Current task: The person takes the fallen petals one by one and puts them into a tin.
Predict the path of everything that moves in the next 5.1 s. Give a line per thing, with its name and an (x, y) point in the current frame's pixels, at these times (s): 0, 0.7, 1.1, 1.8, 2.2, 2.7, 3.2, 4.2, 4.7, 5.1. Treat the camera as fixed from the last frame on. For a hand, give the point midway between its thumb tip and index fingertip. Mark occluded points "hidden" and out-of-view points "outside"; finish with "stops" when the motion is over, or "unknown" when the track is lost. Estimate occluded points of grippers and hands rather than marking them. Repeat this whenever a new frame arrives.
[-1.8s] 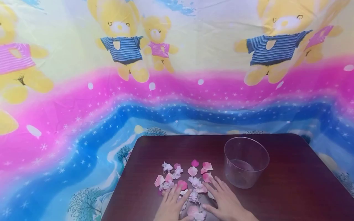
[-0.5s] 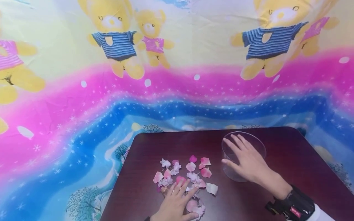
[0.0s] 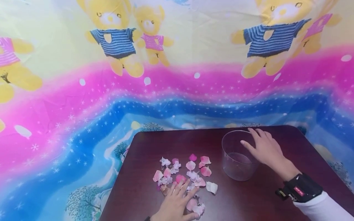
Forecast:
left hand: (199, 202) (200, 203) (199, 203) (200, 203) (198, 198) (190, 189) (181, 174) (168, 160) (168, 162) (164, 165)
right hand: (246, 135) (252, 136) (253, 136) stops

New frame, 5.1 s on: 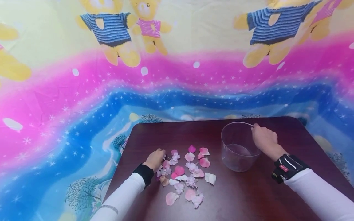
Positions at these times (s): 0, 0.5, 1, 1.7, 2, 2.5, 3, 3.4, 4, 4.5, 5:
pale lilac blossom: (164, 156) (161, 157) (158, 155) (164, 149) (168, 148) (179, 147) (198, 149) (211, 147) (227, 134) (239, 139) (244, 159)
left hand: (163, 158) (160, 157) (157, 154) (163, 148) (168, 148) (179, 147) (198, 149) (211, 145) (227, 133) (241, 139) (245, 150)

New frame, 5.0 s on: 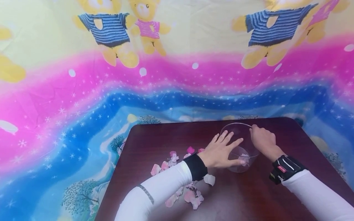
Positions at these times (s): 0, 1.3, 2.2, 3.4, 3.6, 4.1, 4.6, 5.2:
left hand: (244, 151) (227, 151) (205, 143) (177, 145) (172, 148) (162, 152) (155, 161) (153, 170)

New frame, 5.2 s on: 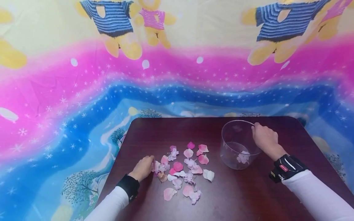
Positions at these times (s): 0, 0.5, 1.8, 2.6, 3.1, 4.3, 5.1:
light pink petal: (155, 165) (154, 165) (162, 147) (182, 139) (194, 136) (221, 134) hidden
left hand: (153, 165) (154, 167) (160, 151) (179, 142) (192, 139) (218, 136) (245, 145)

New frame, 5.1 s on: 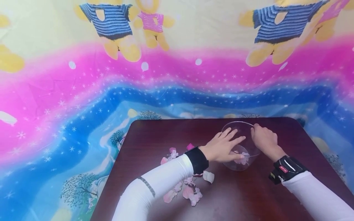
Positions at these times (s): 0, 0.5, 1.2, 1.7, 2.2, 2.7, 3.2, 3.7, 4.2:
left hand: (245, 146) (239, 150) (225, 151) (217, 152) (206, 157) (198, 161) (192, 163) (178, 160) (167, 165)

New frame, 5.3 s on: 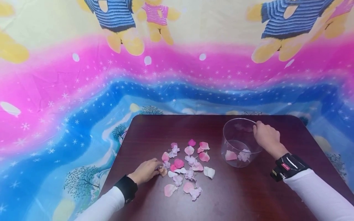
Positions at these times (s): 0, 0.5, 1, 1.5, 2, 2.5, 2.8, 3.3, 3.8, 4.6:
lilac blossom with tan petal: (164, 169) (164, 169) (163, 164) (164, 157) (165, 151) (169, 145) (173, 142) (181, 137) (193, 135) (221, 135)
left hand: (162, 170) (162, 172) (161, 169) (160, 162) (162, 156) (165, 151) (170, 148) (176, 143) (188, 141) (214, 139)

